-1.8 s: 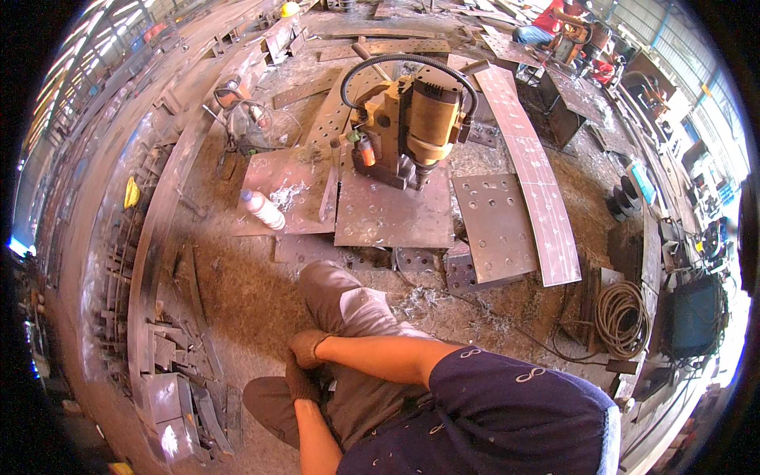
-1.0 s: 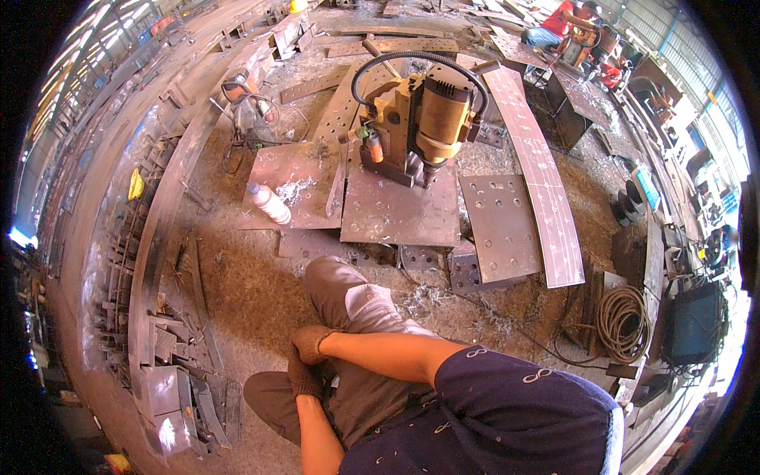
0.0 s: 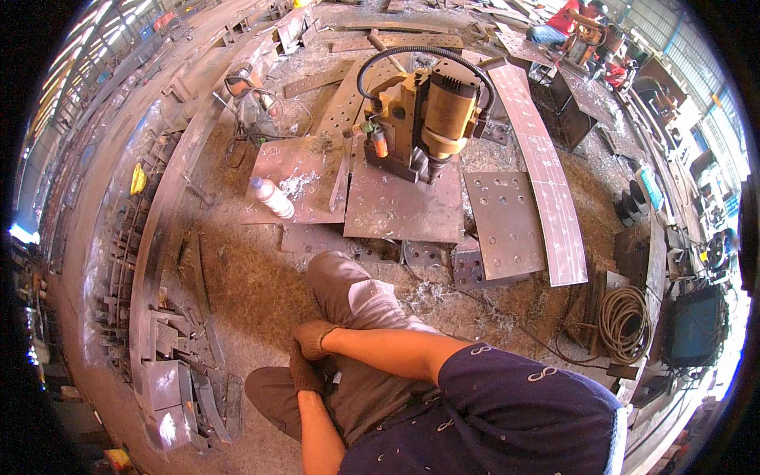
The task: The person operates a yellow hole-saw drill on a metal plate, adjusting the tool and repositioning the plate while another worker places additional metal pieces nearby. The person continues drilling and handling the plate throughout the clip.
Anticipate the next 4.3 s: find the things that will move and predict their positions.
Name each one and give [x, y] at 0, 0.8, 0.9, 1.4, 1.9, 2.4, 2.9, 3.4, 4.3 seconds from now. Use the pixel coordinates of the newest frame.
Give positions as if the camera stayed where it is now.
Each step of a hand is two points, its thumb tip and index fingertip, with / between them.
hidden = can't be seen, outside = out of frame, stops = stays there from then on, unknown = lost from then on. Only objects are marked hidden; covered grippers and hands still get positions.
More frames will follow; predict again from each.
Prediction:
left hand: [293, 338]/[309, 331] [295, 340]/[310, 332] [295, 339]/[310, 332] [296, 341]/[309, 334] [261, 348]/[261, 341] [434, 351]/[421, 269] [453, 353]/[455, 286] [448, 346]/[456, 287] [292, 342]/[300, 335]
right hand: [310, 351]/[303, 343] [311, 350]/[306, 344] [311, 350]/[305, 344] [309, 351]/[304, 345] [297, 349]/[301, 339] [304, 335]/[300, 323] [303, 343]/[297, 330] [304, 342]/[299, 331] [304, 350]/[298, 342]

